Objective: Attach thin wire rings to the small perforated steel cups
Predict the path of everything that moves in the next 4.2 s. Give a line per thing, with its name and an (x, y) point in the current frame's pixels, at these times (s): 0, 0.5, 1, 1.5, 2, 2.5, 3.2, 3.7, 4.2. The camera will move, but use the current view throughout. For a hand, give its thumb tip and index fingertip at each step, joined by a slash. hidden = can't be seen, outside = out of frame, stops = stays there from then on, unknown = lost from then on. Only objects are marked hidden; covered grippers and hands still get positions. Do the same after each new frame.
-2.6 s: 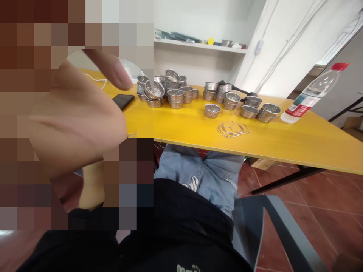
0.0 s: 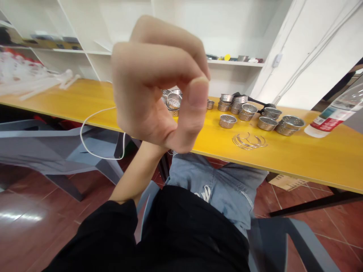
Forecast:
small perforated steel cup: (227, 122) (227, 122) (227, 122) (231, 121) (216, 117) (202, 114) (204, 117) stops
small perforated steel cup: (248, 111) (248, 111) (248, 111) (248, 111) (248, 111) (248, 111) (246, 109) (244, 111) (239, 106)
left hand: (225, 114)/(189, 97) (208, 101)/(204, 94) (228, 103)/(223, 103) (237, 127)/(235, 118) (219, 122)/(219, 121) (220, 120)/(220, 120) (228, 125)/(229, 126) (227, 126)/(228, 127) (231, 122)/(234, 109)

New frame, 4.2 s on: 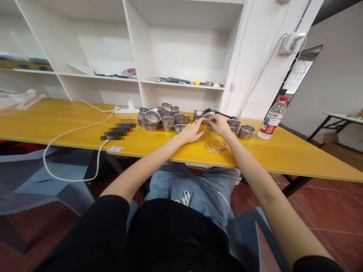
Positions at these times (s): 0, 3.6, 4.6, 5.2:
small perforated steel cup: (208, 118) (202, 130) stops
left hand: (203, 131)/(205, 121) (203, 135)/(201, 131) stops
right hand: (208, 122)/(208, 123) (239, 120)/(238, 123) (214, 131)/(209, 132) (214, 133)/(210, 132)

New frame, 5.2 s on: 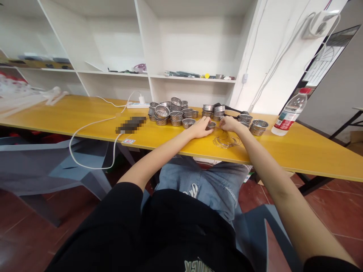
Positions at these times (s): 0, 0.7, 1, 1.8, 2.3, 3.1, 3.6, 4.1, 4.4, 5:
thin wire ring: hidden (221, 125) (221, 121) (216, 118) stops
left hand: (212, 131)/(210, 125) (212, 131)/(211, 125) (212, 132)/(212, 122) (214, 132)/(213, 114) (213, 132)/(213, 116) (214, 132)/(214, 116) stops
right hand: (224, 129)/(219, 127) (223, 128)/(220, 128) (223, 122)/(220, 121) (214, 113)/(218, 115) (212, 116)/(217, 118) (212, 118)/(216, 118) unknown

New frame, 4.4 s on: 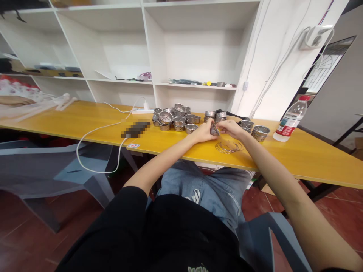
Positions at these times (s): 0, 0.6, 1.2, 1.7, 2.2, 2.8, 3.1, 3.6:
small perforated steel cup: (214, 130) (214, 131) (214, 130) (214, 130) (214, 130) (210, 123) (205, 119) (192, 117)
thin wire ring: (216, 126) (216, 126) (215, 125) (215, 127) (214, 126) (212, 121) (207, 119) hidden
left hand: (217, 138)/(215, 124) (218, 138)/(216, 125) (218, 138)/(215, 124) (218, 138)/(215, 124) (217, 138)/(216, 124) (213, 128)/(211, 118) (207, 123)/(205, 113) (200, 123)/(198, 114)
right hand: (213, 126)/(218, 126) (213, 127)/(220, 128) (212, 125)/(215, 125) (215, 131)/(213, 131) (213, 128)/(215, 131) (211, 123)/(214, 128) (211, 123)/(212, 126) (229, 122)/(228, 122)

